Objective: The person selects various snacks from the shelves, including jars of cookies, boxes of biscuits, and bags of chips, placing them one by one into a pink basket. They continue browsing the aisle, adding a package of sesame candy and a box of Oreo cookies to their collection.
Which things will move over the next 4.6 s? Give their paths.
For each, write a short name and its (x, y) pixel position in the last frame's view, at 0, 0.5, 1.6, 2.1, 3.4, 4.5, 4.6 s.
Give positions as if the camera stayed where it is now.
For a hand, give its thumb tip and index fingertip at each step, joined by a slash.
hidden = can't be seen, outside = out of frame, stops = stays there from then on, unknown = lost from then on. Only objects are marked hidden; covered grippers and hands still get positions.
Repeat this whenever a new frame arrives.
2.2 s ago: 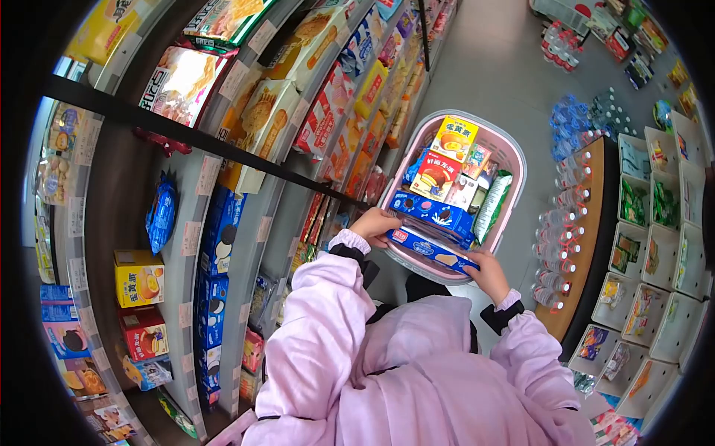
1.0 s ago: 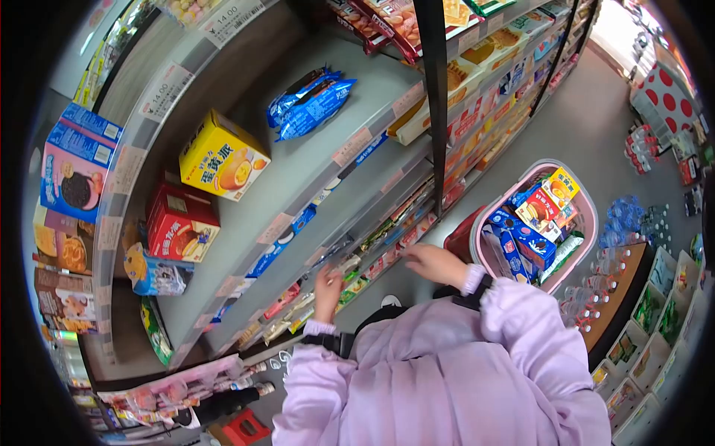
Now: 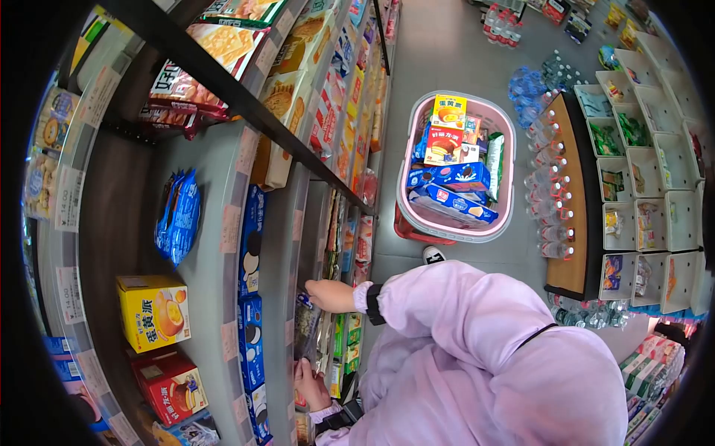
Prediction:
clear pack of sesame candy: (307, 327) (386, 235) (443, 240) (458, 225) (458, 216) (465, 217) (465, 217)
left hand: (305, 361)/(306, 361) (375, 310)/(370, 303) (456, 271)/(430, 251) (455, 229)/(442, 227) (400, 194)/(408, 206) (299, 402)/(297, 399) (297, 400)/(292, 395)
right hand: (313, 298)/(314, 292) (439, 247)/(442, 242) (500, 238)/(499, 237) (510, 235)/(511, 236) (500, 213)/(506, 220) (303, 379)/(292, 371) (300, 378)/(288, 370)

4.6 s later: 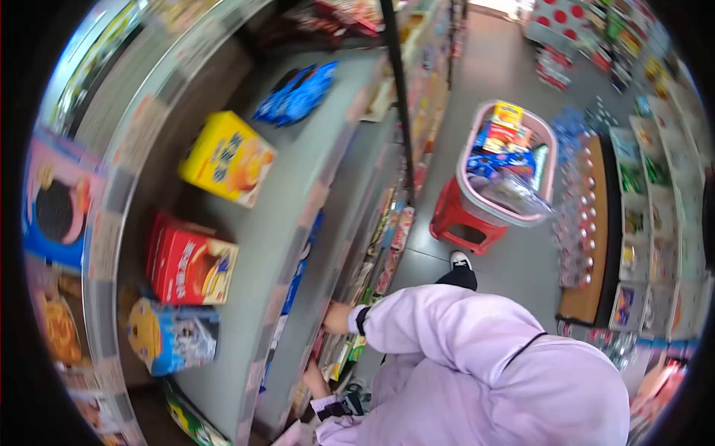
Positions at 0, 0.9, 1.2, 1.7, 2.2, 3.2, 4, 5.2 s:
red cracker packet: (325, 340) (370, 308) (460, 229) (548, 141) (538, 136) stops
left hand: (309, 354)/(303, 349) (359, 338)/(353, 329) (439, 267)/(427, 249) (532, 139)/(526, 130) (532, 132)/(526, 126) (378, 286)/(372, 278) (338, 426)/(334, 418) (412, 299)/(412, 290)
right hand: (322, 327)/(312, 316) (397, 311)/(389, 297) (497, 232)/(491, 221) (566, 155)/(566, 150) (547, 156)/(550, 149) (454, 277)/(441, 273) (307, 373)/(308, 369) (510, 267)/(510, 266)

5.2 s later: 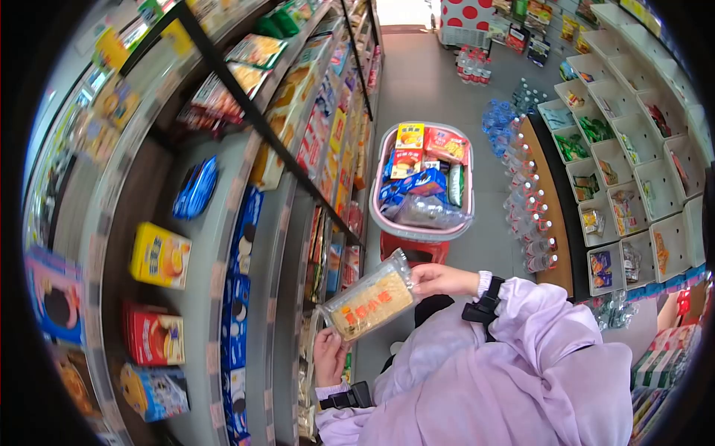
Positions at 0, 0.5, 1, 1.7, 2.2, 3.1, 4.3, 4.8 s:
clear pack of sesame candy: (425, 212) (425, 212) (425, 212) (418, 210) (411, 214) (428, 202) (326, 349) (311, 348)
clear pastry pack with orange lettering: (370, 301) (441, 164) (442, 164) (433, 163) stops
left hand: (335, 337)/(335, 329) (409, 156)/(407, 154) (415, 156)/(414, 154) (378, 191)/(379, 188) (381, 220)/(382, 216) (412, 208)/(425, 201) (316, 383)/(315, 365) (312, 385)/(312, 376)
right hand: (414, 291)/(416, 289) (474, 186)/(472, 189) (464, 190)/(460, 190) (441, 210)/(436, 188) (430, 215)/(426, 201) (468, 214)/(449, 201) (354, 333)/(343, 328) (331, 335)/(329, 330)

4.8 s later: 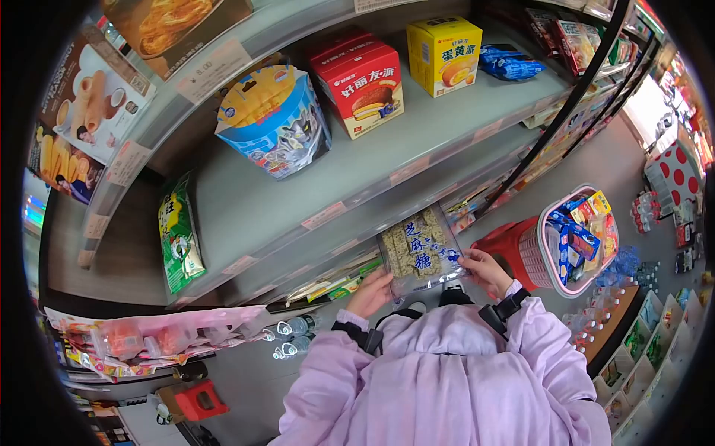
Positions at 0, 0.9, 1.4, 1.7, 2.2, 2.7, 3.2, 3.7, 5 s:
clear pack of sesame candy: (420, 250) (415, 219) (423, 216) (423, 217) (426, 206) (426, 206) (426, 206) (426, 206) hidden
blue and pink Oreo box: (574, 233) (574, 233) (574, 233) (574, 233) (574, 233) (574, 235) (583, 236) (600, 249) (374, 249)
left hand: (390, 276)/(396, 270) (392, 226)/(388, 220) (406, 232)/(401, 215) (398, 240)/(390, 220) (428, 282)/(430, 277) (496, 266)/(499, 259) (542, 246)/(541, 241) (596, 229)/(586, 212) (318, 287)/(300, 255)
right hand: (461, 260)/(457, 254) (446, 197)/(440, 189) (453, 205)/(450, 198) (459, 221)/(460, 200) (512, 294)/(509, 288) (591, 261)/(608, 252) (606, 249)/(615, 240) (636, 267)/(634, 258) (432, 261)/(430, 220)

